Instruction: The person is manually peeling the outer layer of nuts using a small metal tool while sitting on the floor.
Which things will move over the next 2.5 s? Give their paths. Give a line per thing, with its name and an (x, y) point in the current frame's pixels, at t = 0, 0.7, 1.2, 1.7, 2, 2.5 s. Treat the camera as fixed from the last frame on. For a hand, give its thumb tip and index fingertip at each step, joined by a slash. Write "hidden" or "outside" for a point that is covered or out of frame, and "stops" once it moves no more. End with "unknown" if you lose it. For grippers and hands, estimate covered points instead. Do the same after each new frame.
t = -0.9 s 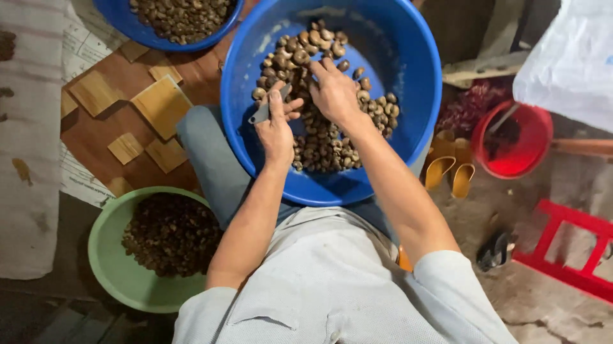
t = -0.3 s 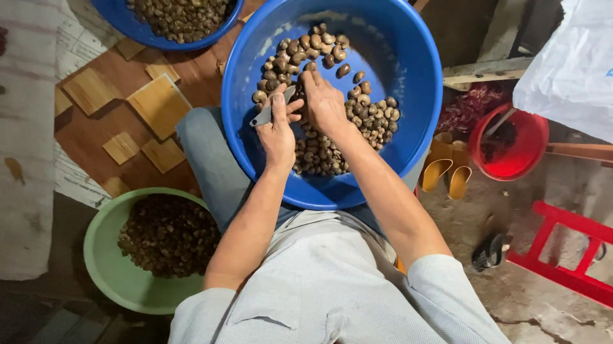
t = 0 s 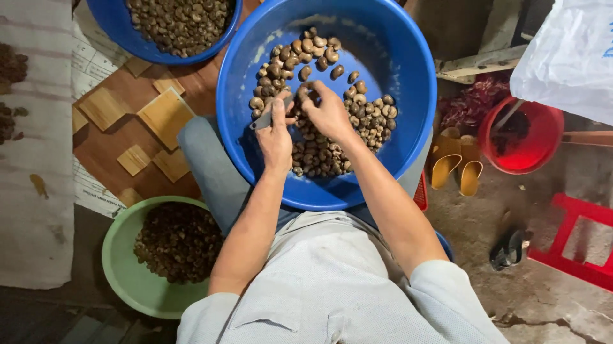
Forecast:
small metal peeling knife: (271, 114) (301, 123) (303, 126) (304, 126) (304, 127) (297, 123)
brown cashew nut: (312, 96) (339, 115) (344, 120) (342, 121) (340, 123) (333, 118)
left hand: (276, 101)/(284, 91) (321, 115)/(332, 108) (323, 120)/(335, 113) (327, 119)/(339, 112) (330, 121)/(340, 114) (321, 116)/(328, 111)
right hand: (306, 95)/(304, 88) (341, 122)/(341, 104) (350, 123)/(342, 107) (344, 126)/(340, 109) (342, 128)/(340, 111) (334, 126)/(330, 112)

